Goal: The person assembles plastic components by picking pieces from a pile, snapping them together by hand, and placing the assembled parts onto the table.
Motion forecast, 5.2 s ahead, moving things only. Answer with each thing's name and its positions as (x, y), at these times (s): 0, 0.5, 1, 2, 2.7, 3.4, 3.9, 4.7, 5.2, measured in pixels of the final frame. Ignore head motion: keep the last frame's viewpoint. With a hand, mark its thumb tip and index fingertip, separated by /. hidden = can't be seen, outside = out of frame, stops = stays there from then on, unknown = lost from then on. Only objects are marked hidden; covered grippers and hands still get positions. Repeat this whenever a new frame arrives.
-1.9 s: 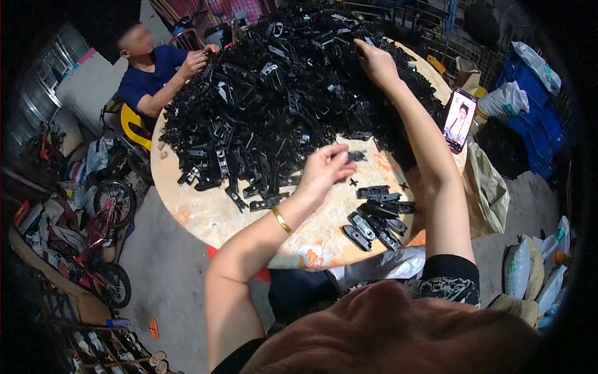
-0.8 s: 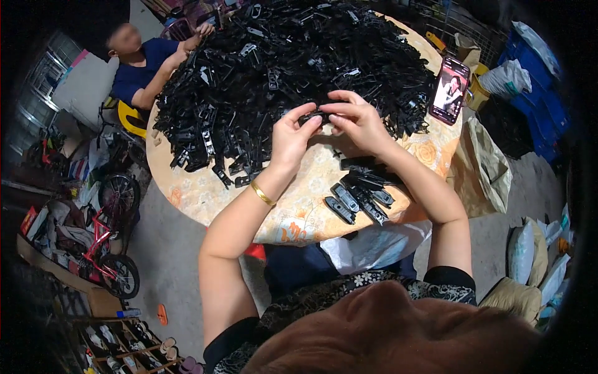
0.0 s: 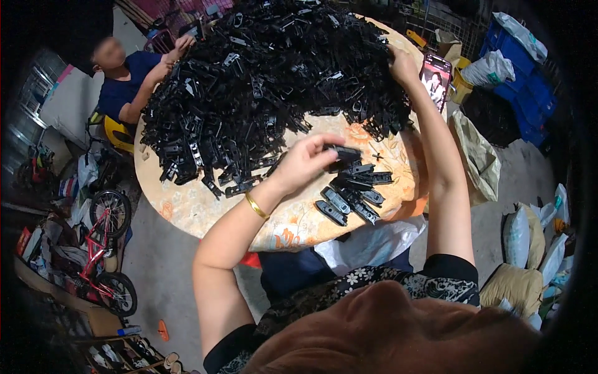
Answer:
black plastic latch housing: hidden hidden (302, 127) (306, 119) (307, 123) (298, 121) (308, 120) (303, 120) (359, 193)
left hand: (336, 154)/(343, 144) (334, 155)/(336, 136) (311, 130)/(310, 120) (296, 124)/(299, 113) (305, 124)/(302, 112) (289, 119)/(294, 112) (296, 122)/(298, 112) (306, 124)/(306, 109) (358, 199)/(365, 177)
right hand: (388, 58)/(386, 47) (347, 72)/(348, 63) (348, 110)/(352, 107) (321, 116)/(326, 114) (320, 118)/(332, 117) (350, 65)/(350, 54) (319, 123)/(318, 110) (318, 119)/(316, 120) (305, 130)/(300, 119)

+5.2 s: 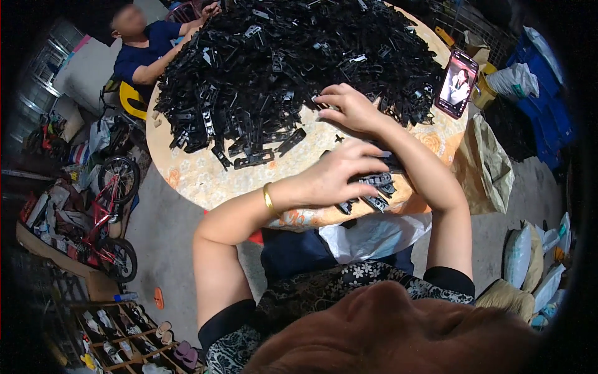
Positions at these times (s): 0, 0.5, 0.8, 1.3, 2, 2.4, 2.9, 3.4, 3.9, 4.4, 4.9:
black plastic latch housing: (372, 180) (380, 199) stops
black plastic latch housing: hidden (312, 113) (324, 102) (325, 104) (321, 102) (325, 106) (332, 104) (324, 103) (320, 101) (325, 101) (361, 156)
small black plastic insert: (322, 105) (341, 94) (333, 90) (330, 93) (325, 96) hidden hidden hidden hidden hidden hidden
left hand: (370, 186)/(381, 165) (315, 123)/(309, 110) (320, 107)/(323, 96) (318, 102)/(319, 96) (321, 104)/(322, 88) (324, 102)/(331, 94) (314, 98)/(324, 93) (313, 97)/(319, 91) (316, 102)/(318, 91) (325, 102)/(324, 83) (366, 159)/(367, 151)
right hand: (324, 109)/(321, 97) (338, 97)/(334, 78) (342, 94)/(338, 79) (343, 100)/(339, 91) (340, 109)/(335, 102) (335, 116)/(329, 108) (373, 55)/(375, 42) (332, 102)/(331, 97) (329, 108)/(329, 96) (337, 103)/(329, 98) (354, 89)/(362, 89)

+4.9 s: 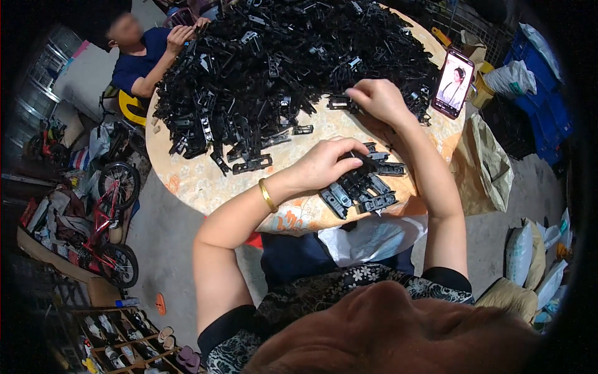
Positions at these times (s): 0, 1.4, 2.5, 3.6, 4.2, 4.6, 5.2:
black plastic latch housing: hidden (313, 90) (326, 93) (317, 93) (320, 98) (316, 99) (325, 98)
left hand: (361, 162)/(362, 154) (312, 91)/(310, 82) (312, 99)/(315, 87) (301, 88)/(306, 82) (307, 95)/(313, 86) (316, 101)/(312, 89) (324, 100)/(325, 86)
right hand: (348, 93)/(356, 92) (335, 96)/(333, 83) (340, 94)/(340, 93) (332, 115)/(326, 103) (333, 94)/(337, 100) (329, 97)/(334, 102) (341, 98)/(339, 98)

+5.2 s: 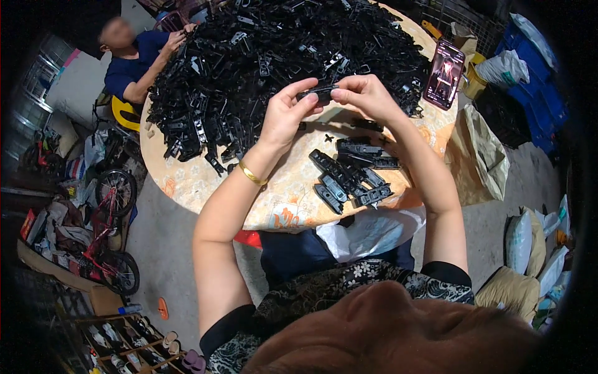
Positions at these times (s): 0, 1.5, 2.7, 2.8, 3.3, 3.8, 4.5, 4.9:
black plastic latch housing: (318, 94) (354, 142) stops
black plastic latch housing: hidden (306, 97) (310, 95) (311, 97) (314, 103) (306, 90) (319, 103) (323, 102)
left hand: (317, 97)/(317, 83) (317, 102)/(311, 92) (299, 94)/(303, 88) (304, 96)/(306, 88) (318, 104)/(315, 91) (298, 89)/(298, 80) (310, 98)/(314, 94) (313, 98)/(318, 92)
right hand: (334, 94)/(331, 94) (370, 96)/(361, 89) (322, 95)/(319, 92) (320, 98)/(320, 94) (323, 101)/(324, 98) (342, 115)/(339, 99) (342, 63)/(339, 53) (335, 53)/(330, 44)

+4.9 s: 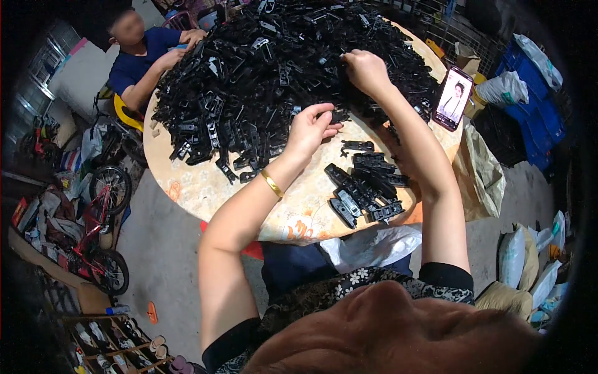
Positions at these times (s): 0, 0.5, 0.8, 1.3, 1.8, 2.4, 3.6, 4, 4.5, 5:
black plastic latch housing: hidden hidden hidden hidden hidden hidden (364, 110) (335, 112) stops
left hand: (329, 112)/(332, 106) (329, 116)/(334, 111) (319, 110)/(326, 104) (329, 121)/(327, 109) (336, 117)/(331, 98) (354, 141)/(356, 132) (361, 118)/(355, 108) (337, 115)/(335, 105) (325, 114)/(328, 104) (323, 112)/(329, 105)
right hand: (350, 68)/(346, 59) (346, 123)/(336, 106) (346, 120)/(343, 104) (338, 130)/(334, 115) (346, 117)/(339, 109) (373, 121)/(368, 111) (387, 74)/(381, 75) (350, 116)/(345, 102) (347, 109)/(343, 96) (346, 115)/(345, 102)

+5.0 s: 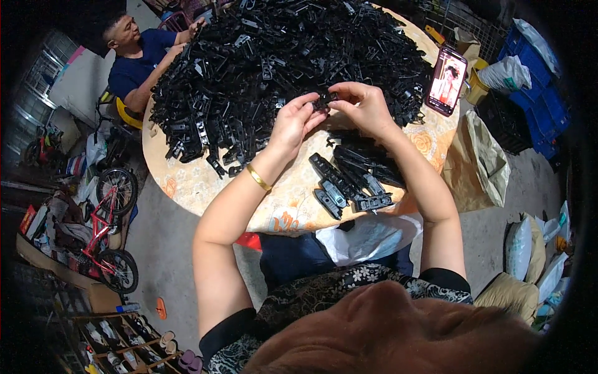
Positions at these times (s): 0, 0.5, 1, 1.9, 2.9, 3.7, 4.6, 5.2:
black plastic latch housing: (320, 104) (321, 106) (328, 113) (332, 130) (326, 109) (323, 101) (312, 98) (308, 96)
black plastic lever: hidden hidden hidden hidden (330, 58) (339, 88) (322, 93) (320, 95)
left hand: (310, 103)/(317, 96) (317, 106)/(317, 94) (322, 109)/(326, 102) (337, 126)/(340, 118) (314, 105)/(320, 100) (310, 104)/(315, 96) (315, 103)/(304, 89) (309, 99)/(299, 83)
right hand: (333, 104)/(332, 91) (327, 115)/(319, 97) (357, 53)/(355, 48) (318, 31)/(318, 21) (328, 67)/(335, 64) (340, 94)/(331, 84) (320, 99)/(316, 93) (319, 103)/(319, 98)

